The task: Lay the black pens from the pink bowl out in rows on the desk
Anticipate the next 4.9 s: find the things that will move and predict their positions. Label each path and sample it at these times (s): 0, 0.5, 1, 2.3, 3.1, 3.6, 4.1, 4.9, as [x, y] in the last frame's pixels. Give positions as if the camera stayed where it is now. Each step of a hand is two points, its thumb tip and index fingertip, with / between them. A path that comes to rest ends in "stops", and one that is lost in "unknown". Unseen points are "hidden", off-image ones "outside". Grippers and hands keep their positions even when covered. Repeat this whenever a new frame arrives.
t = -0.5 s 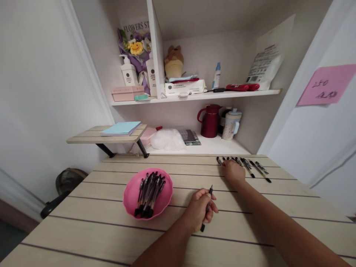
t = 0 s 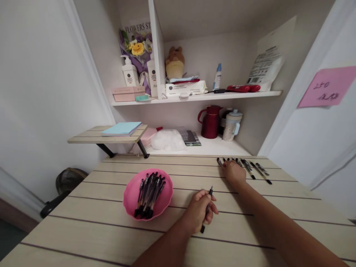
black gel pen: [206, 210] [200, 194] [214, 167] [219, 164] [221, 164] [223, 170] stops
left hand: [210, 196]/[213, 199] [195, 184]/[197, 184] [194, 182]/[201, 182] [198, 186]/[203, 184] stops
right hand: [224, 167]/[224, 168] [207, 209]/[211, 216] [223, 177]/[219, 178] [223, 173]/[223, 171] [222, 172]/[223, 170] [219, 182]/[219, 180] [204, 212]/[203, 209] [204, 212]/[204, 212]

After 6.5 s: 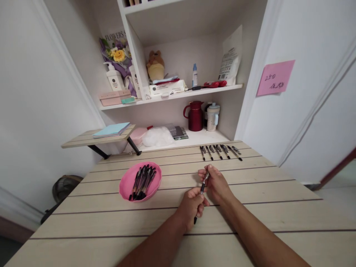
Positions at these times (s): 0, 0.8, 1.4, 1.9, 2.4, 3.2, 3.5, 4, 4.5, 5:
black gel pen: [200, 197] [192, 190] stops
clear and black pen cap: [207, 177] [199, 157] [195, 149] stops
left hand: [205, 196]/[207, 192] [192, 182]/[194, 177] [192, 182]/[194, 178] [192, 181]/[195, 178] [190, 180]/[194, 178] [191, 180]/[195, 178] [191, 179]/[195, 178] [191, 179]/[195, 178] [193, 179]/[194, 181] [193, 180]/[195, 181]

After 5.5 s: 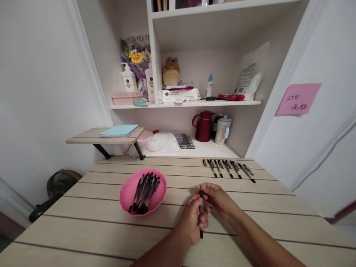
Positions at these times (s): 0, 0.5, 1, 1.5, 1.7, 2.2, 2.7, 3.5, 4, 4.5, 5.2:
black gel pen: [201, 212] [202, 211] [203, 213] [204, 214] [204, 215] [204, 215] [197, 203] [203, 175] [204, 167] stops
small silver pen tip cone: [201, 188] [203, 183] [211, 171] [209, 167] [208, 167] [209, 166] hidden hidden hidden hidden hidden
left hand: [203, 198]/[204, 200] [203, 200]/[205, 200] [204, 200]/[206, 200] [204, 201]/[207, 201] [204, 202]/[208, 201] [204, 202]/[208, 201] [193, 194]/[194, 192] [190, 192]/[196, 188] [193, 194]/[197, 191] [194, 193]/[197, 192] [183, 182]/[181, 196]
right hand: [201, 186]/[200, 192] [204, 182]/[200, 184] [210, 171]/[210, 172] [210, 169]/[209, 171] [209, 169]/[210, 171] [209, 168]/[210, 169] [202, 206]/[209, 215] [208, 185]/[207, 187] [207, 174]/[207, 174] [205, 173]/[207, 173] [194, 210]/[194, 213]

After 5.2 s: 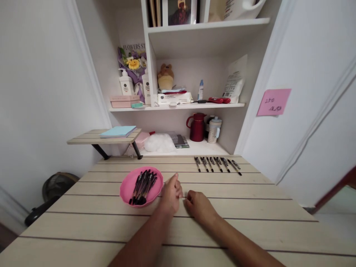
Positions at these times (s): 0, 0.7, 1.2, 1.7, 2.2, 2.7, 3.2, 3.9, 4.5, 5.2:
black gel pen: hidden [136, 182] [192, 205] [199, 210] [200, 215] [191, 200] [191, 199] [191, 198] [192, 200] [192, 202]
clear and black pen cap: hidden hidden [196, 189] [202, 195] [217, 182] [199, 169] [190, 159] stops
small silver pen tip cone: hidden hidden hidden hidden [207, 194] [192, 180] [192, 179] [190, 177] [193, 179] [193, 181]
left hand: [177, 175]/[176, 187] [138, 190]/[138, 189] [198, 200]/[195, 204] [206, 203]/[207, 207] [206, 207]/[208, 202] [193, 190]/[195, 187] [191, 188]/[194, 186] [191, 186]/[194, 188] [194, 188]/[195, 192] [195, 189]/[197, 192]
right hand: [188, 201]/[188, 203] [185, 210]/[186, 213] [198, 188]/[190, 190] [203, 185]/[199, 192] [221, 176]/[213, 177] [200, 167]/[200, 165] [192, 162]/[192, 160] [194, 175]/[193, 186] stops

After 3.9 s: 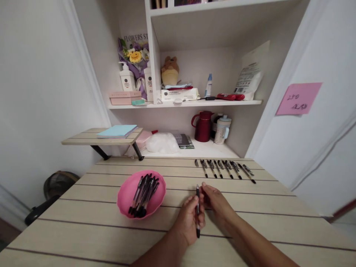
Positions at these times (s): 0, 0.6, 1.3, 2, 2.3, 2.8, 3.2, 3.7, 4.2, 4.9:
black gel pen: [198, 211] [200, 215] [200, 217] [201, 217] [200, 216] [200, 216] [200, 216] [199, 216] [191, 201] [195, 168]
small silver pen tip cone: [197, 186] [201, 189] [201, 192] [210, 181] [205, 174] [201, 167] [200, 166] hidden hidden hidden
left hand: [199, 197]/[202, 199] [202, 201]/[203, 204] [203, 201]/[205, 204] [203, 202]/[206, 204] [202, 203]/[206, 204] [202, 202]/[205, 204] [202, 202]/[206, 204] [200, 201]/[205, 203] [187, 193]/[190, 192] [187, 192]/[192, 190]
right hand: [202, 185]/[201, 197] [203, 186]/[199, 194] [203, 188]/[201, 196] [211, 181]/[211, 180] [203, 175]/[205, 175] [202, 169]/[201, 171] [200, 169]/[201, 170] [201, 169]/[202, 171] [195, 221]/[203, 226] [197, 174]/[197, 174]

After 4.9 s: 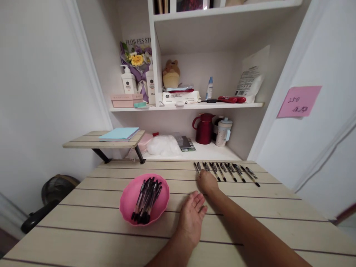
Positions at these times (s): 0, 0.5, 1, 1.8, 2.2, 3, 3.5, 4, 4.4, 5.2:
black gel pen: hidden hidden hidden hidden hidden hidden hidden hidden [138, 197] [217, 219]
left hand: [192, 196]/[196, 194] [193, 197]/[197, 194] [193, 197]/[197, 194] [194, 197]/[198, 194] [194, 197]/[198, 195] [194, 197]/[198, 196] [197, 201]/[194, 213] [154, 190]/[152, 191] [143, 198]/[143, 200] [222, 211]/[222, 216]
right hand: [200, 177]/[200, 177] [201, 177]/[201, 175] [202, 175]/[202, 175] [200, 176]/[203, 177] [201, 178]/[202, 180] [204, 184]/[207, 187] [208, 209]/[211, 215] [208, 212]/[210, 216] [208, 211]/[210, 214] [228, 197]/[212, 196]

